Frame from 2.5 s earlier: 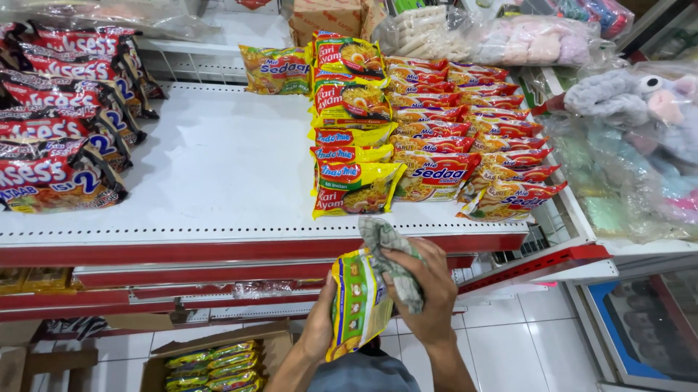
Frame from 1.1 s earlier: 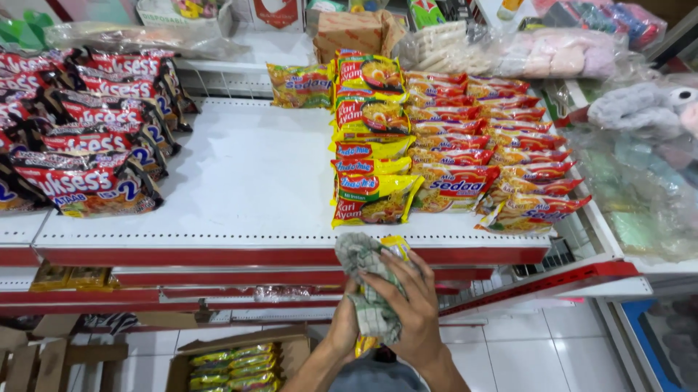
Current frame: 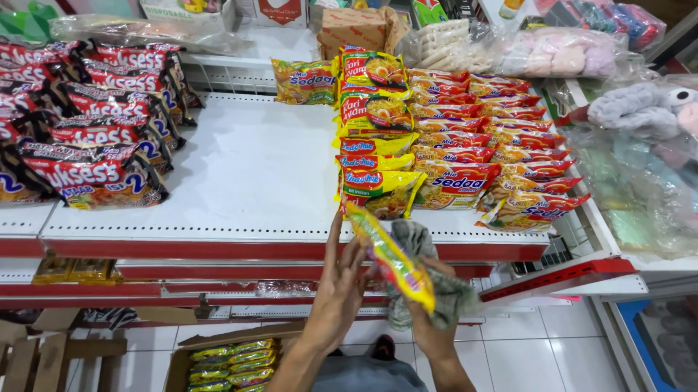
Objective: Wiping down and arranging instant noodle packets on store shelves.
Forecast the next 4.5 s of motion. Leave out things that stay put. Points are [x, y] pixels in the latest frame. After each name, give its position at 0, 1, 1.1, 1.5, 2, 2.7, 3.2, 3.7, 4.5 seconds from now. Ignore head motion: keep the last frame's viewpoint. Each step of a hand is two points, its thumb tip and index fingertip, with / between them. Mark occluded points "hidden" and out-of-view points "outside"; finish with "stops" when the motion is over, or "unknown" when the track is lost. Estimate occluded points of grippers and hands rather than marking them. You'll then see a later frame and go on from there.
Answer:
green checked cloth: [431, 278] [407, 273] [410, 271] [438, 285] [449, 299] [429, 303] [409, 308] [385, 317] [367, 345]
yellow-green Mie Sedaap noodle packet: [390, 259] [361, 262] [360, 259] [294, 138] [313, 96] [320, 91] [320, 91] [307, 88] [307, 88]
left hand: [344, 264]/[345, 218] [353, 288]/[346, 236] [348, 279]/[347, 231] [289, 149]/[281, 116] [311, 102]/[309, 74] [324, 98]/[319, 58] [310, 104]/[321, 71] [143, 262]/[173, 236] outside
right hand: [406, 291]/[421, 267] [380, 272]/[387, 246] [384, 270]/[393, 243] [428, 284]/[437, 264] [440, 298]/[450, 284] [421, 302]/[425, 290] [402, 306]/[406, 296] [377, 323]/[383, 320] [364, 359]/[370, 337]

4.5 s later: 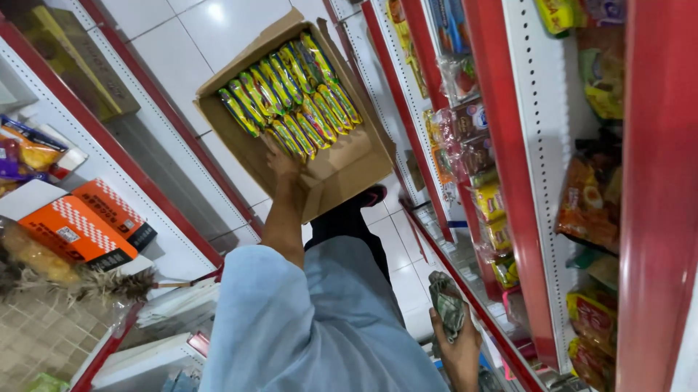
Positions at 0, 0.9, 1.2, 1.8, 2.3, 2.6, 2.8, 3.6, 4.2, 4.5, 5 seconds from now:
green checked cloth: [446, 304] [447, 303] [494, 311] outside outside outside outside outside outside outside outside
yellow-green Mie Sedaap noodle packet: [277, 144] [271, 152] [389, 220] outside outside outside outside outside outside outside outside
left hand: [299, 153]/[262, 131] [288, 163]/[265, 147] [368, 234]/[368, 192] outside outside outside outside [665, 385]/outside outside outside outside
right hand: [434, 311]/[453, 300] [434, 308]/[448, 294] [476, 318]/[501, 297] outside outside outside outside outside outside outside outside

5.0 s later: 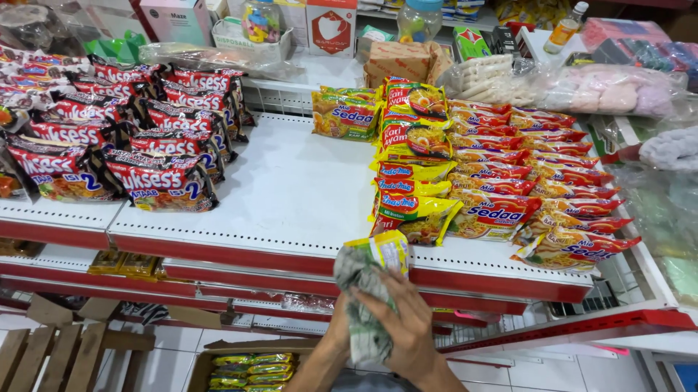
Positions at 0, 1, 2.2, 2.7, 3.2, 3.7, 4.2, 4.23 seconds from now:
green checked cloth: [363, 303] [365, 288] [440, 314] [378, 296] [414, 272] [387, 276] [362, 301] [361, 304]
yellow-green Mie Sedaap noodle packet: [377, 278] [371, 266] [384, 286] [386, 285] [381, 297] [367, 292] [377, 270] [377, 270]
left hand: [361, 278]/[376, 261] [353, 269]/[381, 257] [340, 259]/[366, 242] [354, 283]/[376, 268] [354, 274]/[386, 256] [339, 275]/[365, 252] [328, 259]/[337, 218] [326, 260]/[336, 218]
right hand: [346, 326]/[360, 286] [361, 314]/[357, 276] [435, 296]/[425, 277] [375, 319]/[371, 281] [396, 293]/[408, 256] [367, 303]/[375, 257] [352, 329]/[368, 271] [353, 329]/[365, 278]

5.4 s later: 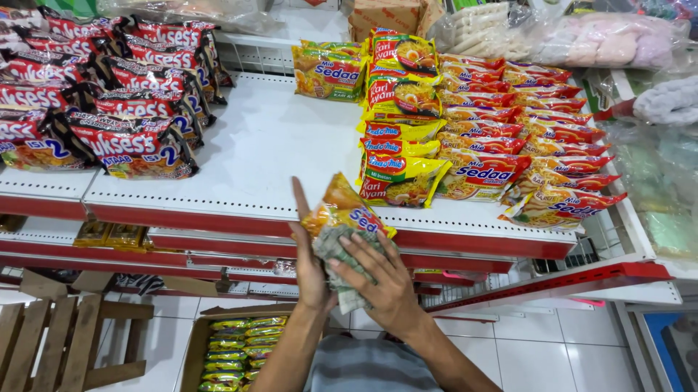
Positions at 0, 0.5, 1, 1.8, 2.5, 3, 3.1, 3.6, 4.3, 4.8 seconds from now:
green checked cloth: [347, 261] [390, 238] [413, 248] [430, 246] [498, 280] [483, 264] [477, 259] [451, 257] [415, 281] [394, 291]
yellow-green Mie Sedaap noodle packet: [347, 229] [338, 238] [362, 229] [354, 212] [343, 83] [335, 87] [329, 89] stops
left hand: [287, 224]/[295, 181] [275, 232]/[286, 186] [297, 221]/[310, 181] [329, 225]/[336, 192] [338, 84]/[337, 60] [327, 88]/[299, 37] [309, 89]/[277, 46] [283, 90]/[263, 66] [268, 90]/[261, 77] [258, 229]/[272, 226]
right hand: [353, 277]/[336, 262] [382, 251]/[390, 222] [398, 247]/[407, 220] [413, 254]/[433, 227] [489, 276]/[511, 257] [474, 260]/[493, 242] [468, 255]/[488, 238] [443, 255]/[460, 236] [405, 282]/[413, 262] [388, 292]/[401, 273]

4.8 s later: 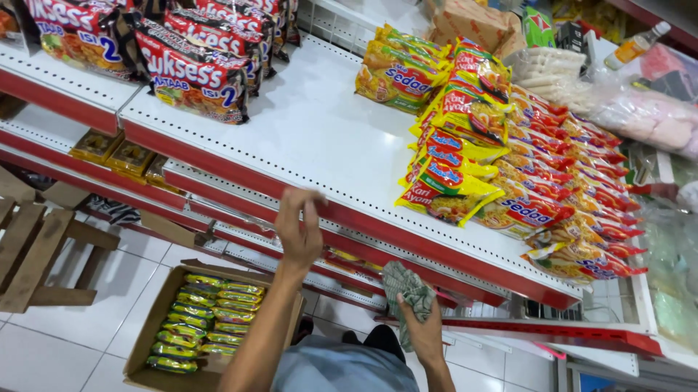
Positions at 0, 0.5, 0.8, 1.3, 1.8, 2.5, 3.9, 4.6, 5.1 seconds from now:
green checked cloth: [406, 296] [361, 308] [347, 315] [340, 317] [375, 320] [408, 283] [457, 281] [440, 302] [466, 279]
yellow-green Mie Sedaap noodle packet: [218, 350] [218, 350] [218, 350] [204, 353] [239, 325] [385, 276] [429, 273] [429, 248] [428, 251]
left hand: [308, 200]/[320, 201] [252, 336]/[243, 330] [238, 332]/[224, 333] [221, 339]/[220, 339] [240, 333]/[239, 332] [395, 284]/[388, 263] [402, 256]/[430, 248] [393, 225]/[447, 219] [412, 230]/[449, 213]
right hand: [401, 296]/[416, 280] [355, 316]/[360, 299] [341, 321]/[345, 302] [337, 324]/[341, 306] [369, 327]/[377, 312] [401, 306]/[413, 268] [441, 298]/[453, 264] [426, 325]/[430, 299] [451, 300]/[475, 256]

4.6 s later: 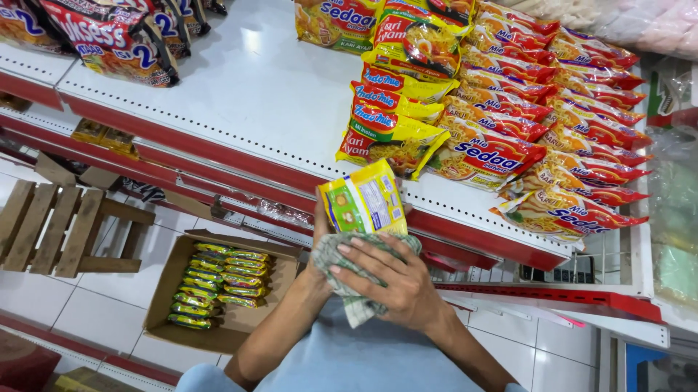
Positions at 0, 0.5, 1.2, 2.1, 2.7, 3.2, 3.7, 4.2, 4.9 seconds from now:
green checked cloth: [358, 270] [385, 245] [486, 222] [370, 235] [407, 212] [427, 213] [421, 215] [441, 219] [448, 263]
yellow-green Mie Sedaap noodle packet: [365, 212] [352, 216] [369, 207] [381, 200] [368, 200] [359, 200] [361, 202] [304, 130] [341, 25]
left hand: [312, 189]/[380, 179] [320, 193]/[372, 172] [351, 197]/[362, 173] [331, 177]/[359, 145] [318, 178]/[340, 143] [291, 185]/[310, 141] [317, 194]/[287, 123] [284, 140]/[299, 98] [341, 40]/outside
right hand: [347, 294]/[339, 267] [370, 268]/[393, 219] [486, 237]/[497, 212] [352, 261]/[346, 230] [391, 231]/[399, 204] [389, 228]/[424, 190] [388, 226]/[421, 187] [421, 217]/[457, 197] [437, 255]/[464, 243]

